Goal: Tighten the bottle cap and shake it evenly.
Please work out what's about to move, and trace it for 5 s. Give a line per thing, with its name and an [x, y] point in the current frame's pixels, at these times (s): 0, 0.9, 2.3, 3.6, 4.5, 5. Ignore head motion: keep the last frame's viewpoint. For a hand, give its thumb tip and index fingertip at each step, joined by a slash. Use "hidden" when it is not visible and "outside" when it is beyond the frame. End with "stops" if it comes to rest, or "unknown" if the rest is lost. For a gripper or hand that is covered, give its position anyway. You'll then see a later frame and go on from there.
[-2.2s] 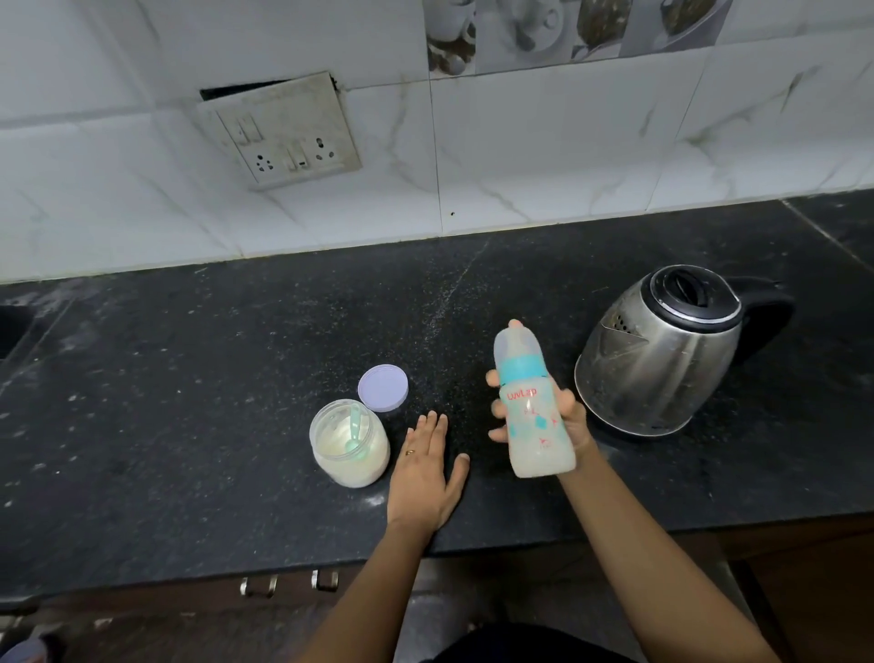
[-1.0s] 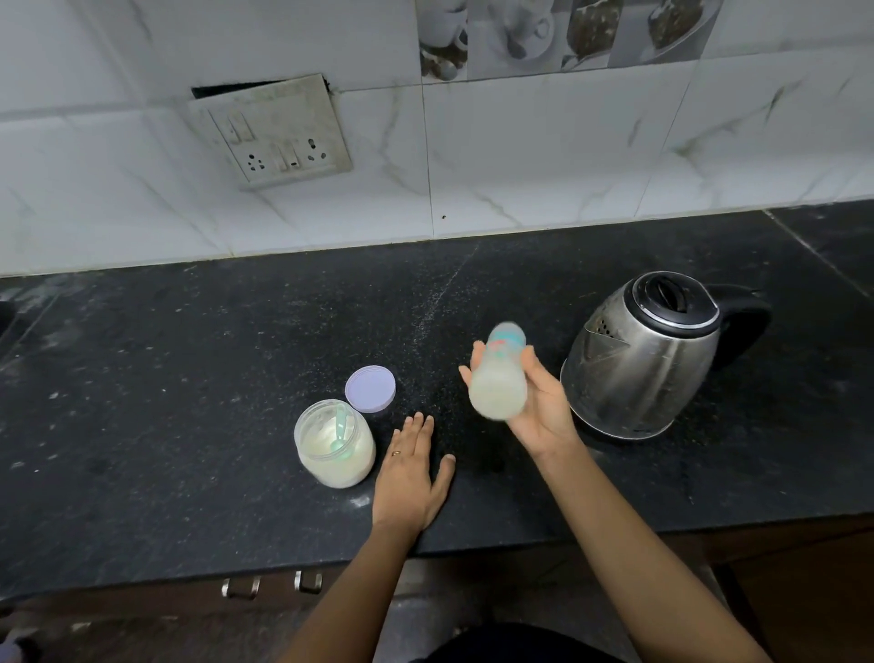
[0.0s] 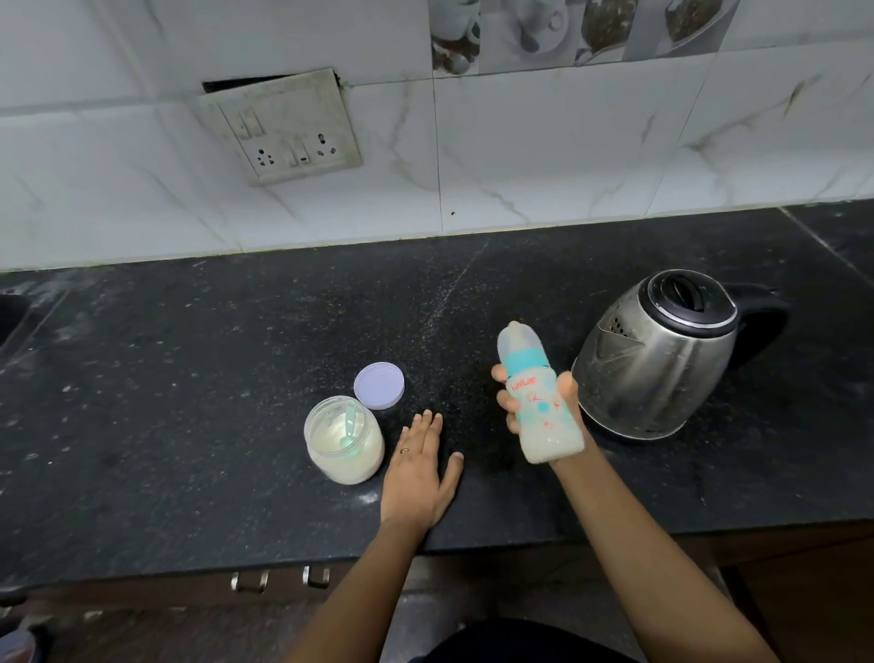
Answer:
baby bottle with blue collar: [537, 395] [534, 358] [543, 382] [529, 378] [517, 366] [524, 351]
right hand: [521, 350]/[484, 357] [553, 313]/[493, 320] [533, 342]/[491, 350] [526, 348]/[488, 340] [526, 334]/[489, 333] [529, 312]/[489, 314]

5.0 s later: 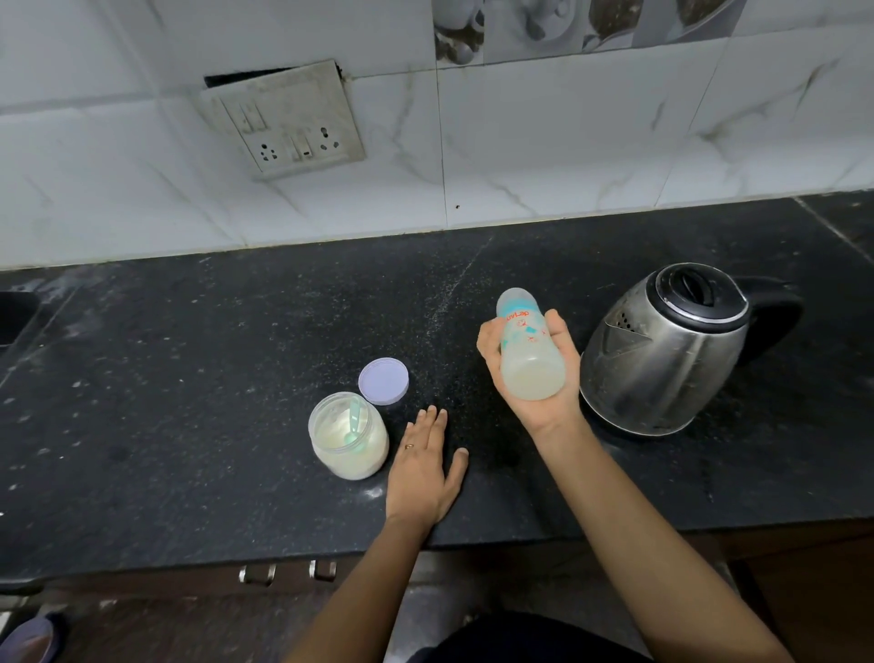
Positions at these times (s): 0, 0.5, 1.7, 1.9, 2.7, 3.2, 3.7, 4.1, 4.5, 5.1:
baby bottle with blue collar: [529, 347] [540, 354] [568, 402] [537, 369] [524, 373] [535, 401] [552, 388] [531, 376] [533, 364] [548, 367]
right hand: [533, 307]/[493, 310] [536, 315]/[502, 324] [544, 333]/[506, 321] [545, 325]/[501, 324] [535, 336]/[498, 333] [520, 356]/[489, 358] [527, 341]/[495, 344] [528, 331]/[498, 340] [533, 325]/[503, 330] [547, 329]/[484, 330]

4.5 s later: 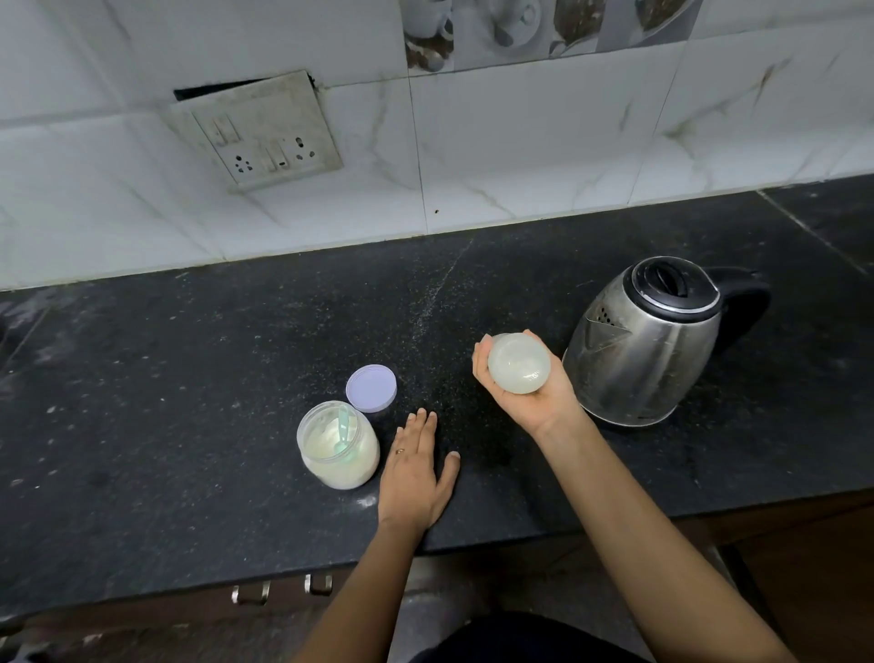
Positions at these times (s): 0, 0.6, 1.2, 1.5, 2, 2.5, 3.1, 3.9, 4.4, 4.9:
baby bottle with blue collar: [519, 362] [533, 364] [548, 387] [530, 375] [513, 351] [513, 374] [537, 390] [525, 359] [517, 366] [549, 394]
right hand: [516, 324]/[488, 331] [530, 327]/[469, 331] [526, 340]/[490, 347] [528, 326]/[496, 341] [533, 318]/[485, 317] [513, 353]/[472, 349] [514, 354]/[472, 368] [523, 330]/[475, 339] [518, 336]/[474, 334] [527, 340]/[480, 344]

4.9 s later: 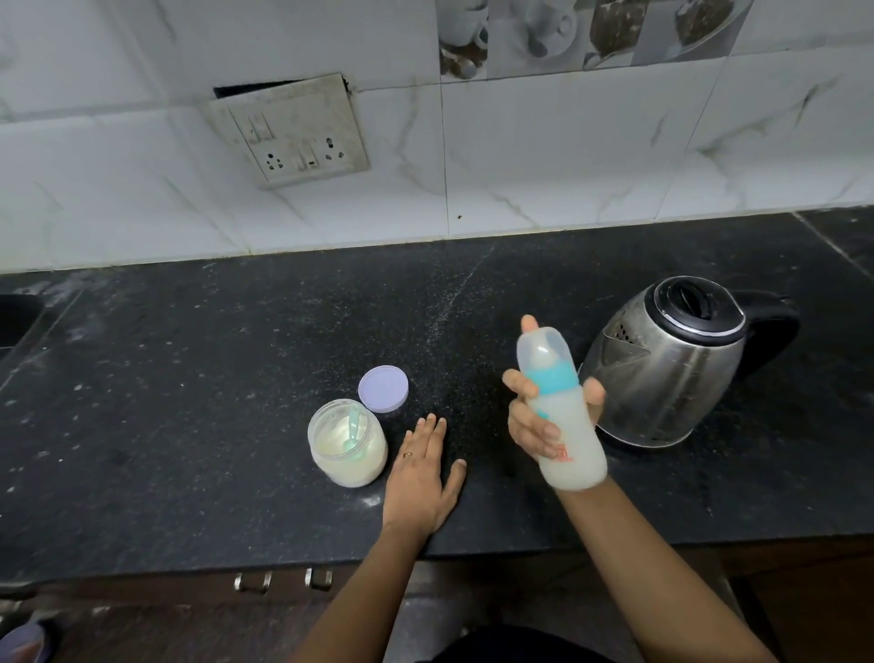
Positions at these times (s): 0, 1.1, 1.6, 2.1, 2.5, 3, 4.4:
baby bottle with blue collar: [561, 409] [551, 366] [540, 402] [526, 391] [536, 406] [532, 401] [563, 380]
right hand: [542, 353]/[494, 353] [559, 335]/[514, 339] [537, 360]/[495, 359] [530, 360]/[477, 362] [517, 355]/[475, 363] [520, 358]/[482, 365] [552, 345]/[514, 333]

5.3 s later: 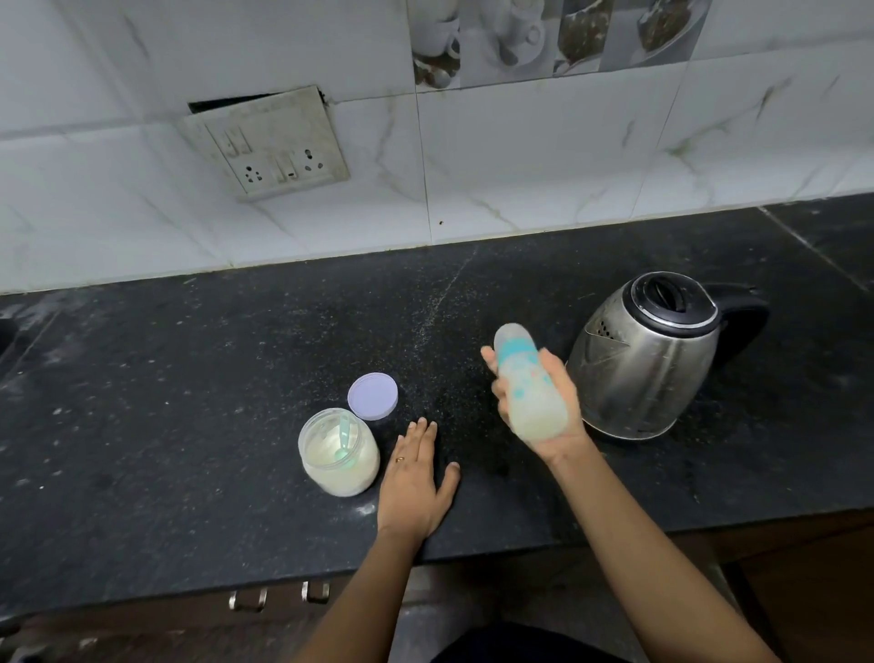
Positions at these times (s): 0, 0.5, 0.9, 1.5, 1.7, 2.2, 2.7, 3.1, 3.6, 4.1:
baby bottle with blue collar: [529, 384] [532, 376] [516, 360] [517, 358] [515, 353] [543, 381] [542, 377] [539, 365] [539, 366] [521, 325]
right hand: [532, 356]/[482, 348] [519, 334]/[479, 332] [525, 333]/[480, 329] [540, 312]/[520, 319] [523, 331]/[512, 321] [520, 338]/[487, 325] [524, 329]/[479, 338] [528, 328]/[485, 322] [524, 325]/[485, 333] [531, 303]/[510, 291]

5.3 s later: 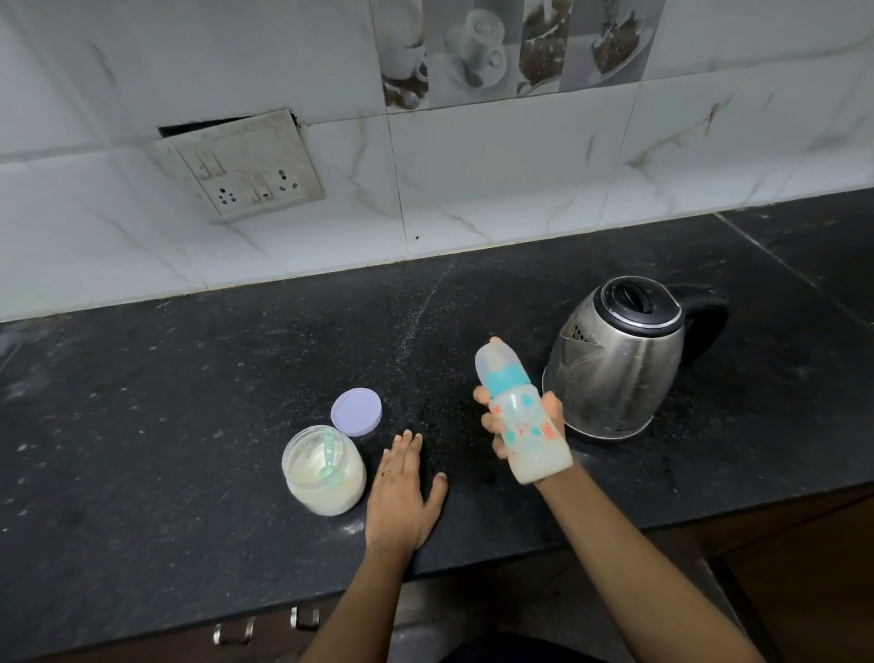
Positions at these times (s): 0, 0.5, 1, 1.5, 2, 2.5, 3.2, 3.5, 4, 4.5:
baby bottle with blue collar: [523, 414] [513, 400] [505, 361] [495, 371] [507, 386] [521, 412] [484, 372] [488, 369] [474, 360] [496, 377]
right hand: [499, 372]/[462, 381] [497, 362]/[458, 367] [511, 331]/[459, 330] [495, 343]/[444, 351] [490, 339]/[441, 348] [490, 355]/[448, 371] [481, 336]/[433, 338] [487, 327]/[450, 341] [475, 335]/[448, 342] [488, 349]/[458, 346]

